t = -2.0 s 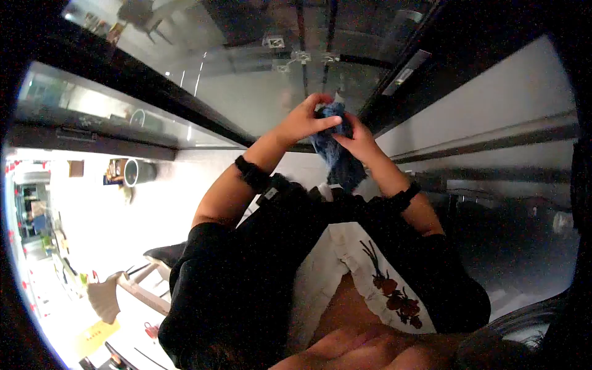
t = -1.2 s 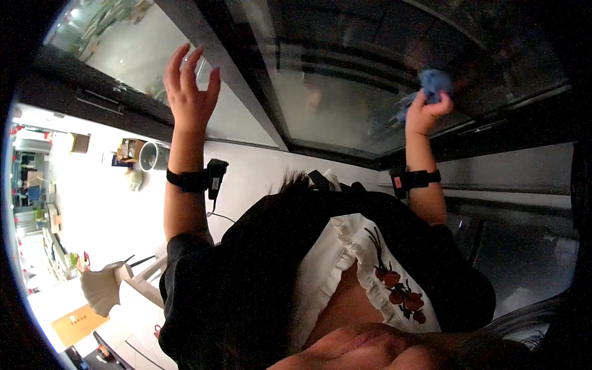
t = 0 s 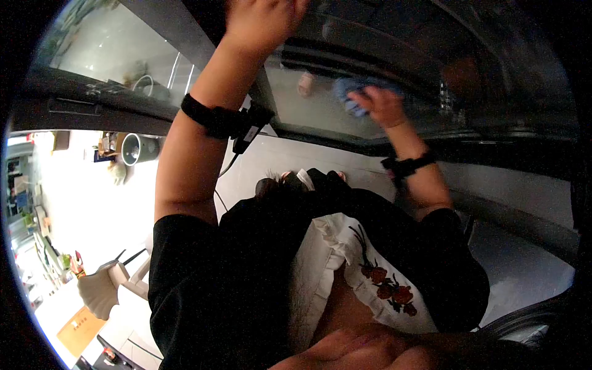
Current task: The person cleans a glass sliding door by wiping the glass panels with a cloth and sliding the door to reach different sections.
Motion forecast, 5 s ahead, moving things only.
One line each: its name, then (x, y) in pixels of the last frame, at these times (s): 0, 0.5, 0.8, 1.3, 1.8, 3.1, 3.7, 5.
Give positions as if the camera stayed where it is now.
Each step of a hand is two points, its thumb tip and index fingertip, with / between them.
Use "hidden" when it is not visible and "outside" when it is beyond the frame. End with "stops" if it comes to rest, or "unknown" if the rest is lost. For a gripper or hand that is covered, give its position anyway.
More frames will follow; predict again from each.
blue cleaning cloth: (359, 93) (436, 94) (389, 110) (464, 118) (515, 114) (344, 127) (290, 75) (316, 79)
left hand: outside outside outside outside outside (349, 132)/(343, 123) (316, 75)/(276, 66) (327, 73)/(295, 66)
right hand: (363, 99)/(354, 94) (427, 87)/(442, 91) (385, 122)/(397, 120) (467, 108)/(470, 110) (522, 112)/(537, 125) (382, 158)/(381, 139) (416, 157)/(420, 142) (404, 121)/(417, 120)

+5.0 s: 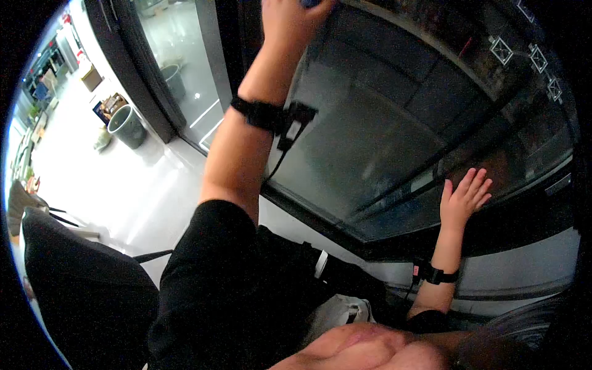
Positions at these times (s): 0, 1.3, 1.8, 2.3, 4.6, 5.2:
blue cleaning cloth: (312, 3) (317, 79) (330, 97) (375, 43) (482, 174) (424, 185)
left hand: outside (346, 94)/(314, 65) (351, 111)/(321, 83) (378, 45)/(411, 4) (458, 161)/(491, 161) (409, 175)/(428, 182)
right hand: (448, 178)/(472, 167) (460, 199)/(476, 191) (463, 199)/(479, 192) (462, 201)/(479, 194) (460, 205)/(475, 202) (456, 205)/(473, 200)

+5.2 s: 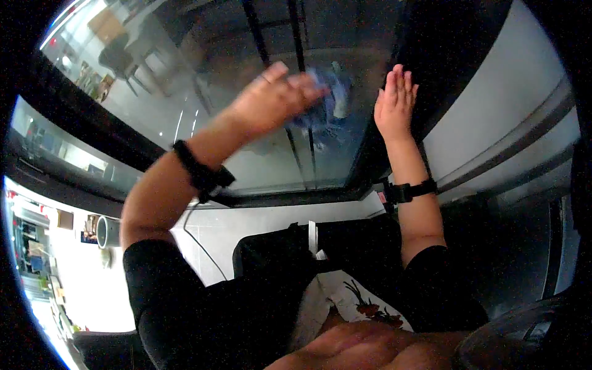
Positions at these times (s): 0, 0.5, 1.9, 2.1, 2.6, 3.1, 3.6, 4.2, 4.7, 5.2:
blue cleaning cloth: (314, 100) hidden (412, 41) (417, 84) (403, 125) (429, 119) (416, 165) (308, 145) (387, 132) (231, 158)
left hand: (289, 104)/(317, 93) (378, 1)/outside (408, 27)/outside (396, 101)/(408, 84) (386, 137)/(395, 128) (422, 116)/(431, 103) (403, 175)/(412, 166) (324, 153)/(313, 140) (373, 146)/(381, 135) (242, 149)/(227, 152)
right hand: (379, 89)/(389, 69) (383, 94)/(391, 79) (462, 141)/(461, 126) (459, 138)/(463, 120) (393, 166)/(396, 154) (409, 175)/(411, 165) (435, 190)/(439, 178) (426, 169)/(425, 157) (396, 167)/(397, 147) (348, 183)/(343, 166)

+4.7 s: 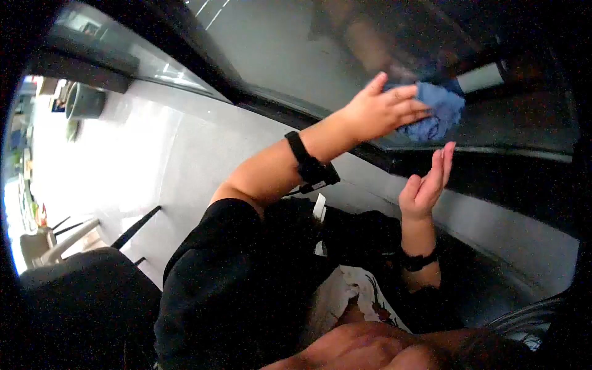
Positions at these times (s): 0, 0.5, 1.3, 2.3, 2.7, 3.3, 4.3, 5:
blue cleaning cloth: (431, 112) (188, 39) (177, 18) (214, 40) (226, 65) (222, 39) (264, 87) (321, 102)
left hand: (398, 115)/(420, 108) (205, 30)/(187, 30) (180, 8)/(174, 0) (227, 34)/(213, 31) (224, 59)/(230, 59) (227, 29)/(218, 25) (256, 78)/(275, 85) (301, 89)/(323, 95)
right hand: (414, 172)/(435, 147) (328, 145)/(336, 117) (324, 147)/(348, 122) (422, 114)/(442, 129) (429, 116)/(453, 126) (431, 113)/(452, 123) (426, 116)/(452, 122) (422, 119)/(451, 118)

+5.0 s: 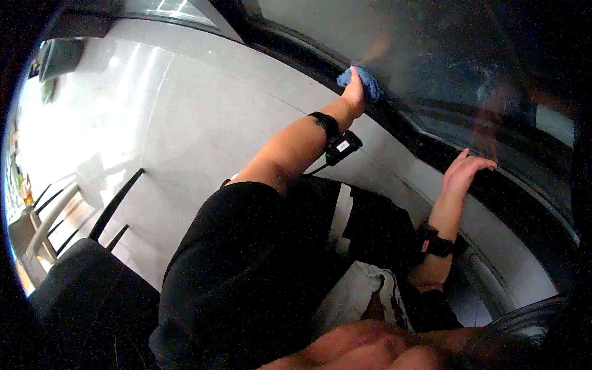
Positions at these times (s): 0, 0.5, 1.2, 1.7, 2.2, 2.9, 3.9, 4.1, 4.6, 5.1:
blue cleaning cloth: (362, 82) (271, 28) (318, 12) (308, 12) (346, 18) (439, 75) (349, 54) (470, 97) (321, 54) (379, 92)
left hand: (345, 63)/(363, 73) (270, 15)/(288, 16) (346, 21)/outside (335, 1)/(321, 13) (357, 33)/(355, 14) (409, 80)/(432, 77) (361, 41)/(372, 55) (444, 99)/(455, 89) (346, 60)/(335, 50) (376, 73)/(401, 86)
right hand: (481, 162)/(496, 160) (484, 167)/(495, 159) (489, 168)/(497, 161) (492, 167)/(498, 160) (489, 170)/(496, 166) (491, 169)/(497, 165) (473, 165)/(492, 163) (474, 167)/(491, 162) (475, 169)/(489, 158) (466, 164)/(483, 152)

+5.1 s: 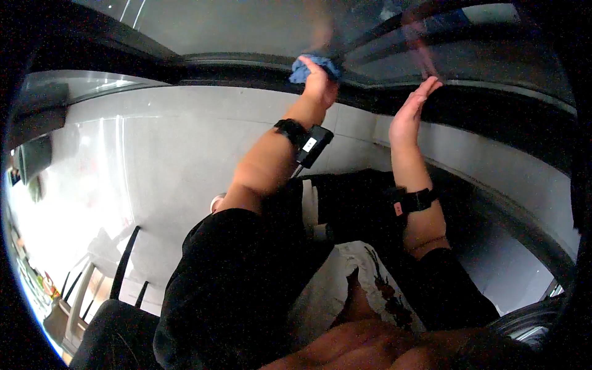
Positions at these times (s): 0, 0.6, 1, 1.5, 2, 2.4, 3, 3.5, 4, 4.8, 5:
blue cleaning cloth: (314, 69) (223, 42) (405, 80) (267, 7) (481, 62) (434, 89) (465, 64) (364, 70) (246, 50) (416, 67) (373, 63)
left hand: (301, 53)/(334, 54) (237, 23)/(246, 17) (365, 82)/(382, 75) (271, 26)/(275, 12) (445, 41)/(459, 27) (409, 88)/(425, 82) (434, 67)/(451, 58) (357, 79)/(376, 77) (244, 59)/(267, 52) (390, 70)/(407, 64) (358, 71)/(372, 66)
right hand: (420, 95)/(436, 78) (425, 104)/(441, 84) (440, 113)/(451, 89) (453, 98)/(463, 82) (466, 103)/(464, 85) (466, 111)/(441, 92) (465, 99)/(438, 84) (471, 105)/(448, 87) unknown

